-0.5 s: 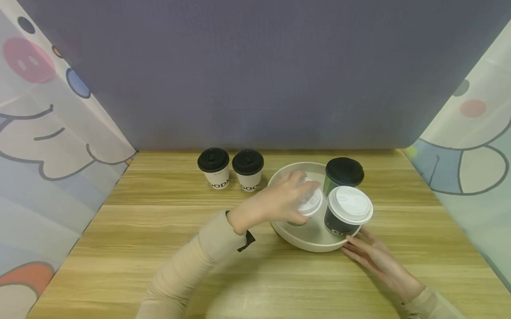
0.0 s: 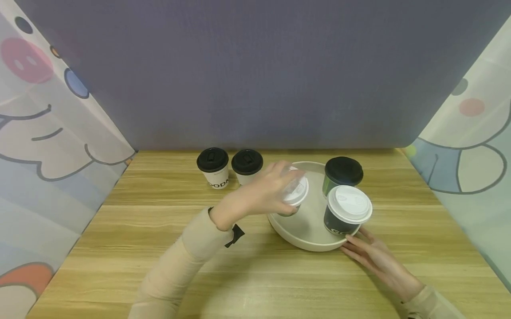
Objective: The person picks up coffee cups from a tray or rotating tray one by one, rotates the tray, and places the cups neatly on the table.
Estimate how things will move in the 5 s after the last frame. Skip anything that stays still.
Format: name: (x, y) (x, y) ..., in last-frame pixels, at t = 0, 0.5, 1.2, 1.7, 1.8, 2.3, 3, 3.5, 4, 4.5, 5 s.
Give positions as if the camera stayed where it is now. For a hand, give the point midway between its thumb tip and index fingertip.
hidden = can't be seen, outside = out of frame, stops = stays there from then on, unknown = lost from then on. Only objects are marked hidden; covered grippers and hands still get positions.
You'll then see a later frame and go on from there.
green coffee cup with white lid: (291, 192) (269, 188) (244, 189) (223, 191) (220, 192) (212, 195) (210, 195) stops
left hand: (302, 193) (278, 187) (249, 187) (228, 188) (225, 188) (217, 191) (212, 190) (212, 189) (212, 189) (216, 184) (244, 196)

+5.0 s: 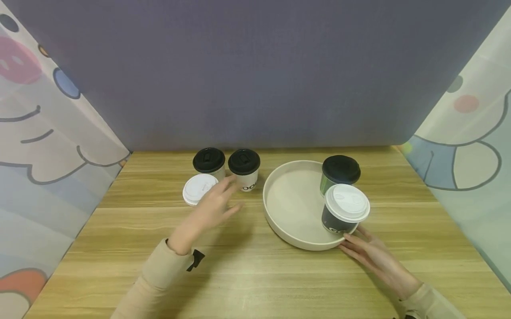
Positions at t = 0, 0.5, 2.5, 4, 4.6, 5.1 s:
left hand: (242, 197) (273, 214) (330, 250) (297, 243) (286, 237) (279, 232)
right hand: (356, 233) (356, 233) (363, 203) (362, 220) (356, 228) (351, 232)

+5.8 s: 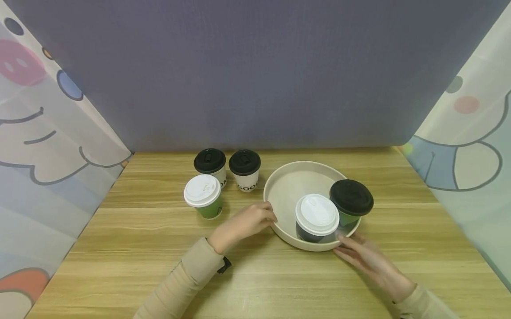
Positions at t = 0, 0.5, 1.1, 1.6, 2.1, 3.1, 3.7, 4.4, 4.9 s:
black coffee cup with white lid: (316, 219) (316, 219) (316, 219) (316, 219) (316, 219) (318, 220) (318, 219) (311, 212) (295, 196)
left hand: (274, 227) (279, 222) (293, 208) (306, 203) (321, 207) (336, 226) (334, 227) (326, 216) (308, 198)

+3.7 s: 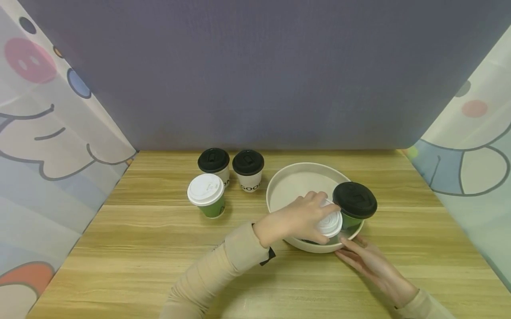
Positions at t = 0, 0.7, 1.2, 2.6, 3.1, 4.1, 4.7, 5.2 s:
black coffee cup with white lid: (320, 221) (314, 213) (298, 197) (250, 188) (247, 194) (246, 198) stops
left hand: (337, 229) (328, 217) (311, 199) (258, 185) (256, 190) (254, 196) (255, 196) (257, 192)

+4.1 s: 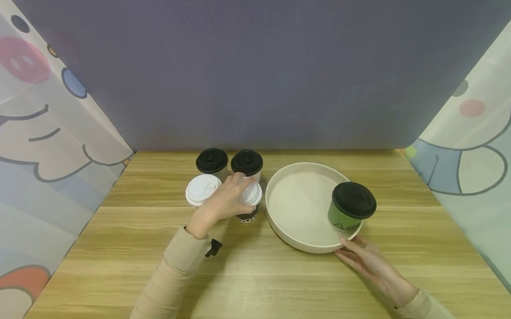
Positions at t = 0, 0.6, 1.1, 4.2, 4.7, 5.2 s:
left hand: (254, 196) (254, 197) (256, 193) (328, 253) (316, 251) (300, 246)

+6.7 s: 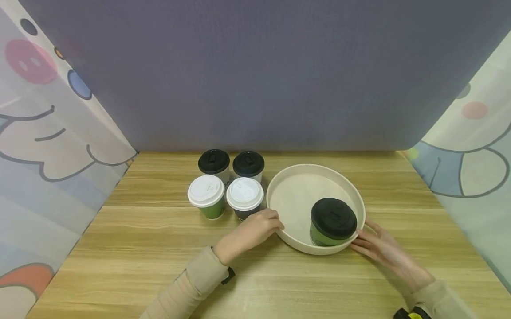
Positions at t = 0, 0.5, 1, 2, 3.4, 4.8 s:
green coffee cup with black lid: (332, 222) (332, 222) (332, 222) (332, 222) (332, 222) (316, 209)
left hand: (281, 233) (280, 232) (288, 230) (333, 212) (353, 232) (332, 216)

